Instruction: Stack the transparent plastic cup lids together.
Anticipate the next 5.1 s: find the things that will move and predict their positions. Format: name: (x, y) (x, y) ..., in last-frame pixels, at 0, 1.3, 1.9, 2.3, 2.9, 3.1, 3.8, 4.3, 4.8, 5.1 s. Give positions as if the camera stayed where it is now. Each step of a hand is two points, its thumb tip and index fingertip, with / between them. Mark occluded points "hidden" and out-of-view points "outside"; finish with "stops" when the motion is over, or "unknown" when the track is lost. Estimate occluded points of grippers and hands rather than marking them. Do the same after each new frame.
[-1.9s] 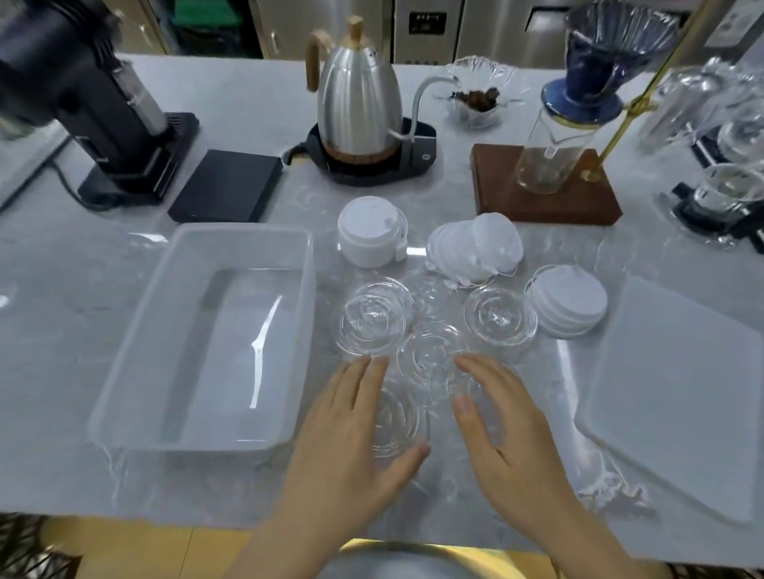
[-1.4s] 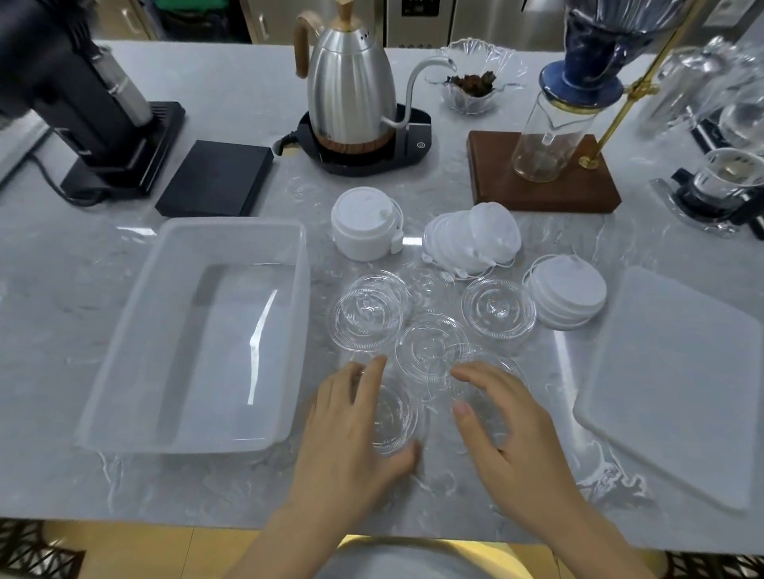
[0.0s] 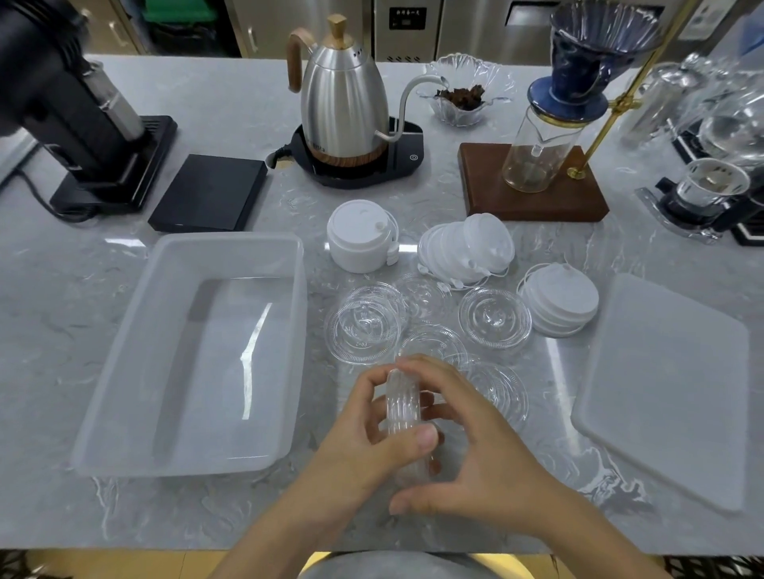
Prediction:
stack of clear cup lids: (405, 420) (370, 404) (370, 401) (388, 396) (397, 384) (398, 386) (386, 402) (386, 406) (396, 403) (406, 404)
clear plastic cup lid: (432, 349) (426, 358) (442, 353) (438, 344) (417, 377) (415, 381) hidden hidden hidden hidden
clear plastic cup lid: (487, 395) (487, 395) (487, 395) (487, 395) (487, 395) (487, 395) (487, 395) (472, 390) (474, 385) (441, 369)
left hand: (446, 437)/(419, 373) (401, 403)/(382, 351) (398, 396)/(382, 349) (418, 392)/(403, 337) (439, 396)/(413, 337) (443, 403)/(416, 339) (416, 398)/(396, 349) (415, 400)/(395, 352) (428, 404)/(404, 352) (439, 407)/(414, 352)
right hand: (387, 508)/(391, 364) (396, 400)/(433, 316) (451, 331)/(443, 319) (466, 328)/(455, 304) (416, 359)/(405, 334) (414, 364)/(398, 340) (438, 399)/(450, 346) (437, 440)/(455, 354) (487, 375)/(484, 353) (459, 378)/(454, 337)

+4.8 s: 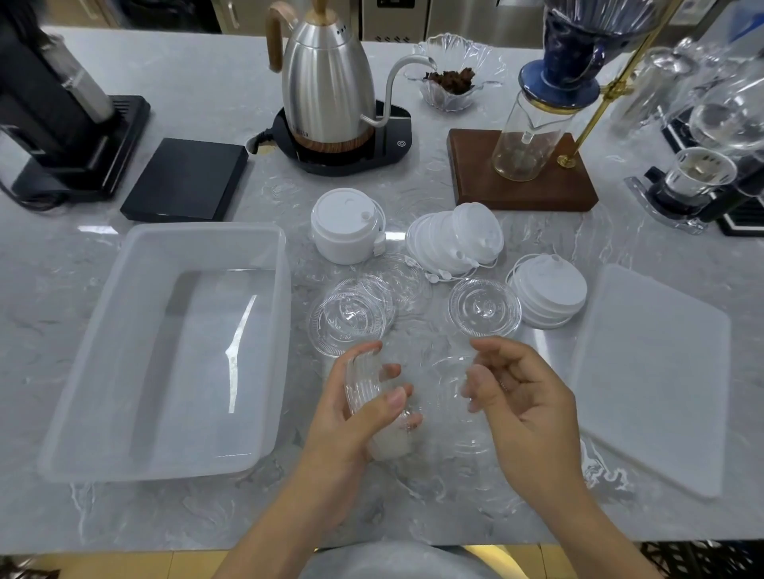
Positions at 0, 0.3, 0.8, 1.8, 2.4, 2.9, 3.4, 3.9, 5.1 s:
stack of clear cup lids: (380, 406) (390, 407) (372, 396) (368, 406) (371, 408) (379, 411) (391, 410) (374, 407) (338, 401)
clear plastic cup lid: (460, 394) (422, 383) (388, 394) hidden hidden hidden hidden hidden hidden
clear plastic cup lid: hidden hidden (477, 397) (485, 390) (486, 388) (451, 390) (415, 397) hidden hidden
left hand: (414, 403)/(390, 347) (425, 406)/(400, 347) (412, 393)/(388, 336) (398, 403)/(384, 348) (404, 402)/(387, 351) (410, 408)/(394, 352) (431, 409)/(408, 353) (425, 406)/(402, 346) (360, 384)/(355, 343)
right hand: (475, 370)/(472, 348) (446, 375)/(441, 333) (400, 409)/(377, 359) (484, 370)/(498, 392) (447, 415)/(474, 350) (490, 351)/(444, 367) (419, 361)/(412, 344) (389, 390)/(387, 332) (415, 264)/(410, 254)

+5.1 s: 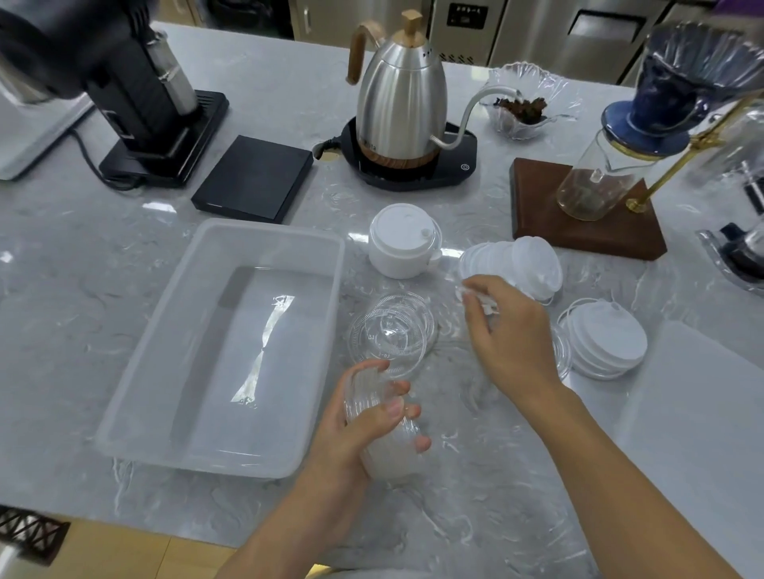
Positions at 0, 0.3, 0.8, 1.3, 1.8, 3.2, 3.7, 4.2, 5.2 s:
clear plastic cup lid: (444, 308) (467, 329) (416, 412) hidden hidden hidden hidden hidden hidden
clear plastic cup lid: (388, 337) (388, 337) (388, 337) (388, 337) (388, 337) (417, 325) (405, 408) hidden hidden
clear plastic cup lid: hidden hidden hidden hidden hidden (413, 339) (413, 339) (413, 339) (414, 367)
left hand: (410, 413)/(403, 366) (418, 416)/(402, 362) (432, 416)/(417, 371) (431, 420)/(407, 357) (420, 429)/(408, 376) (403, 422)/(388, 373) (416, 409)/(404, 368) (409, 424)/(404, 372) (419, 407)/(388, 357)
right hand: (470, 293)/(465, 282) (511, 306)/(494, 293) (423, 376)/(402, 363) (428, 400)/(391, 347) (423, 378)/(392, 349) (442, 299)/(441, 289) (404, 356)/(386, 363) (392, 342)/(372, 328) (438, 370)/(429, 351)

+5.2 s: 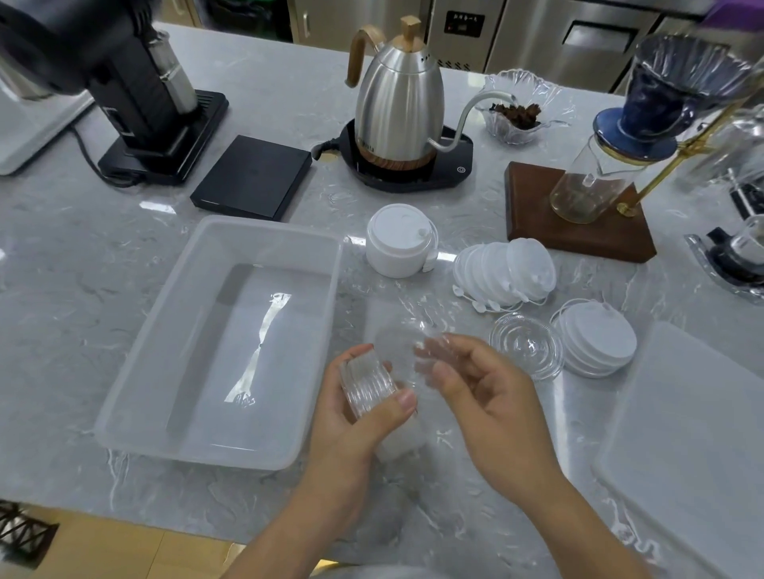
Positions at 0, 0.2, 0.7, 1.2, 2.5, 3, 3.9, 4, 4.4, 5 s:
stack of clear cup lids: (380, 404) (379, 397) (400, 398) (416, 390) (417, 392) (434, 406) (416, 400) (417, 400) (430, 400) (436, 398)
clear plastic cup lid: (412, 355) (403, 400) hidden hidden hidden hidden hidden hidden hidden hidden
clear plastic cup lid: (526, 346) (526, 346) (526, 346) (526, 346) (498, 360) (439, 397) hidden hidden hidden hidden
clear plastic cup lid: hidden hidden hidden hidden hidden (534, 353) (520, 361) (520, 358) (464, 378) (447, 393)
left hand: (415, 400)/(385, 352) (415, 402)/(379, 348) (444, 404)/(394, 343) (395, 371)/(418, 342) (399, 362)/(436, 349) (419, 392)/(460, 372) (386, 367)/(437, 362) (388, 367)/(442, 364) (410, 354)/(457, 359) (444, 368)/(465, 359)
right hand: (433, 364)/(425, 345) (421, 415)/(406, 373) (379, 463)/(404, 375) (426, 416)/(420, 376) (459, 417)/(486, 300) (404, 463)/(419, 338) (479, 381)/(510, 321) (478, 378)/(510, 316) (430, 428)/(438, 320) (401, 443)/(414, 335)

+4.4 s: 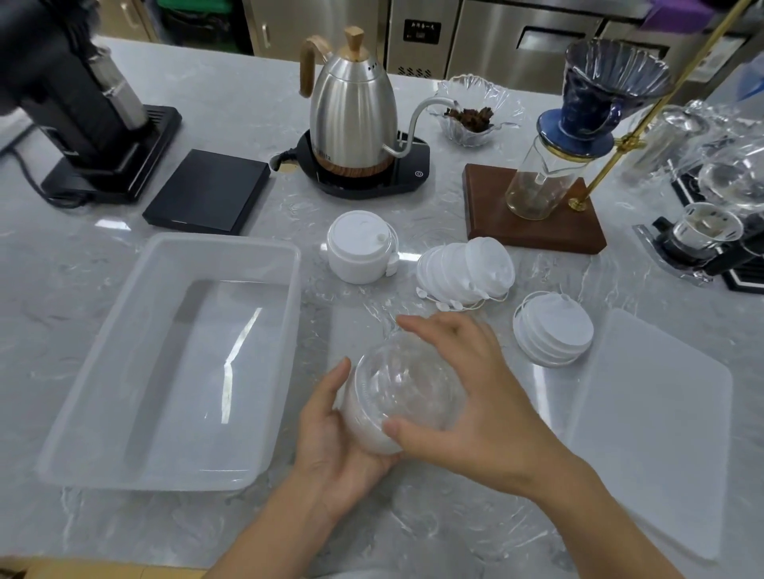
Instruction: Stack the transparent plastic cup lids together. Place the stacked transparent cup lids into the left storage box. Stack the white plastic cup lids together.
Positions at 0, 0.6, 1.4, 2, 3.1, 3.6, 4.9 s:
stack of clear cup lids: (390, 404) (394, 401) (344, 341) (184, 274) (195, 300) (202, 297) (202, 297)
clear plastic cup lid: (414, 380) (400, 396) hidden hidden hidden hidden hidden
left hand: (367, 359)/(419, 360) (398, 371)/(425, 360) (347, 344)/(351, 280) (165, 277)/(187, 283) (163, 318)/(155, 302) (168, 305)/(163, 277) (441, 276)/(432, 254)
right hand: (388, 432)/(392, 324) (360, 450)/(369, 340) (371, 316)/(340, 305) (169, 236)/(202, 262) (200, 282)/(224, 279) (202, 252)/(206, 239) (469, 268)/(503, 233)

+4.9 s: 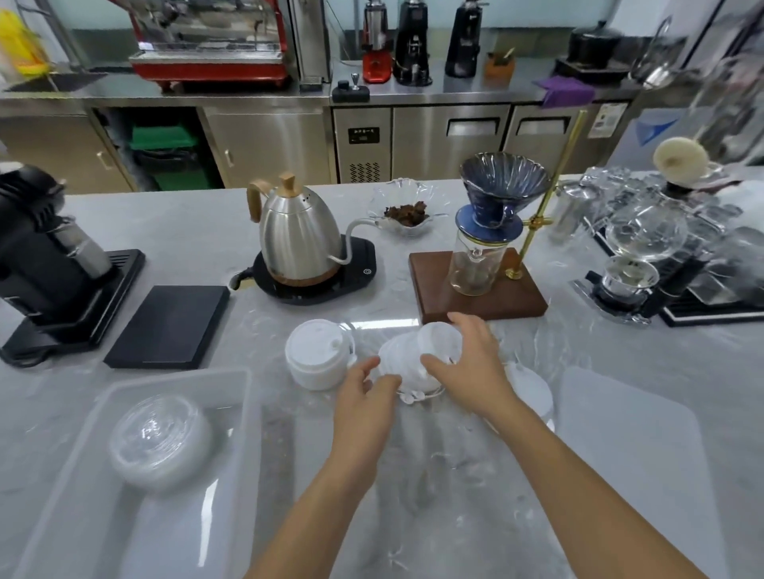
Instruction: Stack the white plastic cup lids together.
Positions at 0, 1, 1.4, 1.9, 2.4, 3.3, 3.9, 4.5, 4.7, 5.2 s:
bunch of white cup lids: (420, 358) (420, 400) (423, 443) (427, 465) (435, 464) (425, 476) (419, 478) (412, 482) stops
left hand: (394, 374)/(383, 353) (386, 393)/(399, 398) (380, 443)/(385, 426) (399, 442)/(406, 422) (379, 443)/(397, 424) (428, 469)/(404, 410) (414, 461)/(402, 416) (418, 469)/(404, 425) (422, 473)/(404, 426) (427, 480)/(407, 423)
right hand: (423, 357)/(448, 317) (406, 423)/(420, 364) (411, 463)/(431, 401) (428, 471)/(427, 417) (477, 445)/(437, 405) (420, 475)/(409, 416) (417, 464)/(406, 414) (425, 448)/(397, 426) stops

